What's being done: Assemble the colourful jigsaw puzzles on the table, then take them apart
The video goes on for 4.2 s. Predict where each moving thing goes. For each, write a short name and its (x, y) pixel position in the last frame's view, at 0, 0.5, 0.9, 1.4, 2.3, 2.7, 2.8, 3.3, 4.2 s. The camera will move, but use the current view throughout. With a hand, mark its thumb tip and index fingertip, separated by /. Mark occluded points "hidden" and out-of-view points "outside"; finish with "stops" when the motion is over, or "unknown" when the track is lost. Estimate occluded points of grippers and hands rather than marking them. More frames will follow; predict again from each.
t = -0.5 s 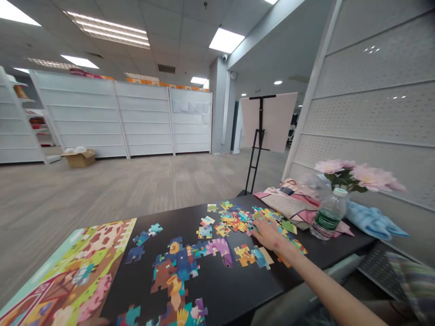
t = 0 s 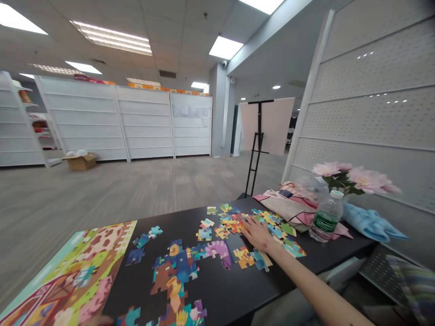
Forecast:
red and teal puzzle piece: (129, 318) (129, 318) (128, 319) (127, 323) (129, 321) (129, 320) (129, 321) (127, 323) outside
navy puzzle piece with a red animal face: hidden hidden (201, 226) (121, 295) (126, 296) (128, 295) (128, 296) (134, 280) (120, 307)
right hand: (242, 228)/(240, 220) (230, 214)/(230, 209) (205, 223)/(203, 216) (125, 293)/(136, 287) (129, 292)/(132, 291) (129, 293)/(134, 289) (129, 294)/(134, 290) (135, 277)/(138, 279) (127, 296)/(124, 299)

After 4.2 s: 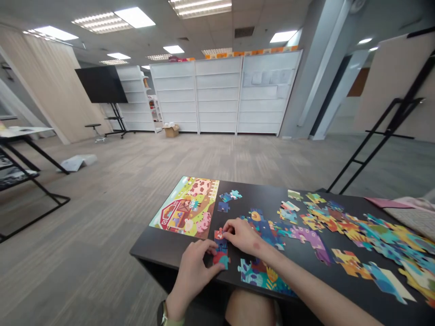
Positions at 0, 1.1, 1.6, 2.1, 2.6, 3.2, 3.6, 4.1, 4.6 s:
red and teal puzzle piece: (220, 260) (223, 260) (224, 252) (233, 247) (235, 249) stops
navy puzzle piece with a red animal face: (220, 238) (225, 243) (225, 236) (235, 233) (237, 235) stops
left hand: (221, 265)/(219, 251) (227, 263)/(227, 245) (230, 272)/(233, 232) (236, 262)/(244, 230) (241, 264)/(247, 240) (239, 243)/(245, 232) (221, 233)/(222, 238) (218, 233)/(218, 237) (226, 241)/(231, 239)
right hand: (225, 234)/(224, 235) (318, 262)/(317, 249) (320, 263)/(316, 249) (322, 263)/(316, 250) (321, 263)/(316, 250) (321, 264)/(316, 249) (320, 264)/(316, 249) (320, 261)/(320, 249) (314, 268)/(315, 249)

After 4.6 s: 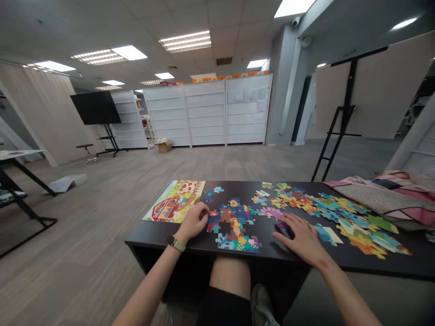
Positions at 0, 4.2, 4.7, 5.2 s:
navy puzzle piece with green leaves: hidden (299, 185) (240, 191) (233, 195)
right hand: (274, 234)/(277, 222) (295, 181)/(296, 181) (245, 187)/(246, 189) (237, 196)/(238, 195)

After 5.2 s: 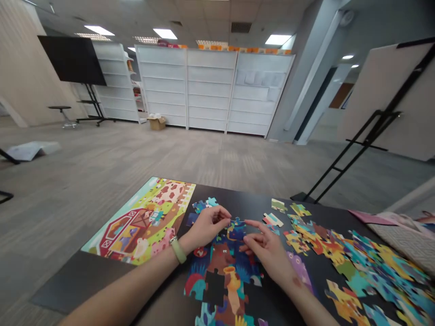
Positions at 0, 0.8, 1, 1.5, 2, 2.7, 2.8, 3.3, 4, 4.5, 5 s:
navy puzzle piece with green leaves: (236, 227) (236, 228) (238, 228) (224, 214) (222, 229) stops
dark blue puzzle piece: (192, 219) (192, 219) (192, 219) (192, 219) (192, 219) (192, 219) (192, 219) (192, 219) (192, 219) (195, 220) (207, 224)
left hand: (232, 220)/(230, 219) (232, 220)/(231, 220) (234, 219)/(232, 219) (225, 209)/(226, 206) (223, 221)/(225, 217) (225, 224)/(228, 225) (225, 223)/(228, 226) (226, 225)/(228, 226) (204, 212)/(204, 202) (192, 231)/(195, 217) (205, 234)/(211, 220)
right hand: (242, 234)/(242, 224) (242, 235)/(242, 224) (242, 236)/(242, 224) (249, 230)/(248, 219) (251, 230)/(250, 218) (250, 231)/(248, 220) (251, 231)/(248, 220) (250, 231)/(247, 221) (251, 232)/(247, 223) (251, 233)/(246, 226) (250, 234)/(244, 229)

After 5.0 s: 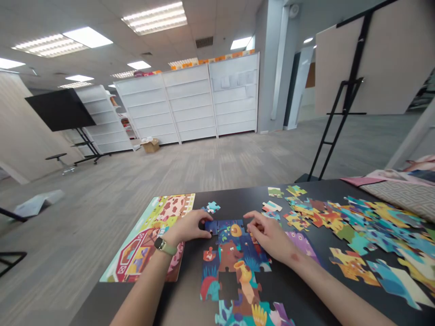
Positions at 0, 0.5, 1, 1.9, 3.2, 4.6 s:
blue patterned puzzle piece: (202, 213) (202, 213) (202, 213) (201, 213) (210, 240) hidden
left hand: (209, 236)/(213, 222) (214, 235)/(219, 222) (231, 257)/(236, 237) (199, 221)/(203, 207) (218, 232)/(222, 229) (212, 222)/(217, 217)
right hand: (248, 224)/(243, 222) (244, 232)/(239, 236) (245, 235)/(239, 236) (248, 229)/(243, 233) (248, 228)/(243, 232) (383, 292)/(364, 271)

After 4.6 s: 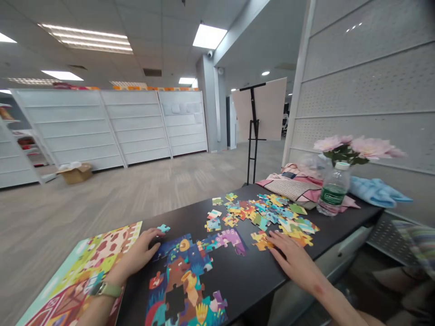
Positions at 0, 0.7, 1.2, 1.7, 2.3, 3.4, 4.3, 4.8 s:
teal and purple puzzle piece: hidden hidden hidden hidden hidden hidden (228, 294) (222, 283)
left hand: (160, 242)/(165, 236) (158, 243)/(165, 237) (159, 242)/(165, 237) (155, 240)/(162, 236) (149, 237)/(156, 231) (177, 257)/(183, 245) (203, 313)/(207, 257) (201, 299)/(202, 250)
right hand: (270, 247)/(264, 239) (277, 233)/(278, 221) (260, 221)/(257, 215) (247, 214)/(248, 205) (266, 205)/(264, 202) (248, 199)/(246, 196) (226, 283)/(220, 286) (225, 272)/(217, 276)

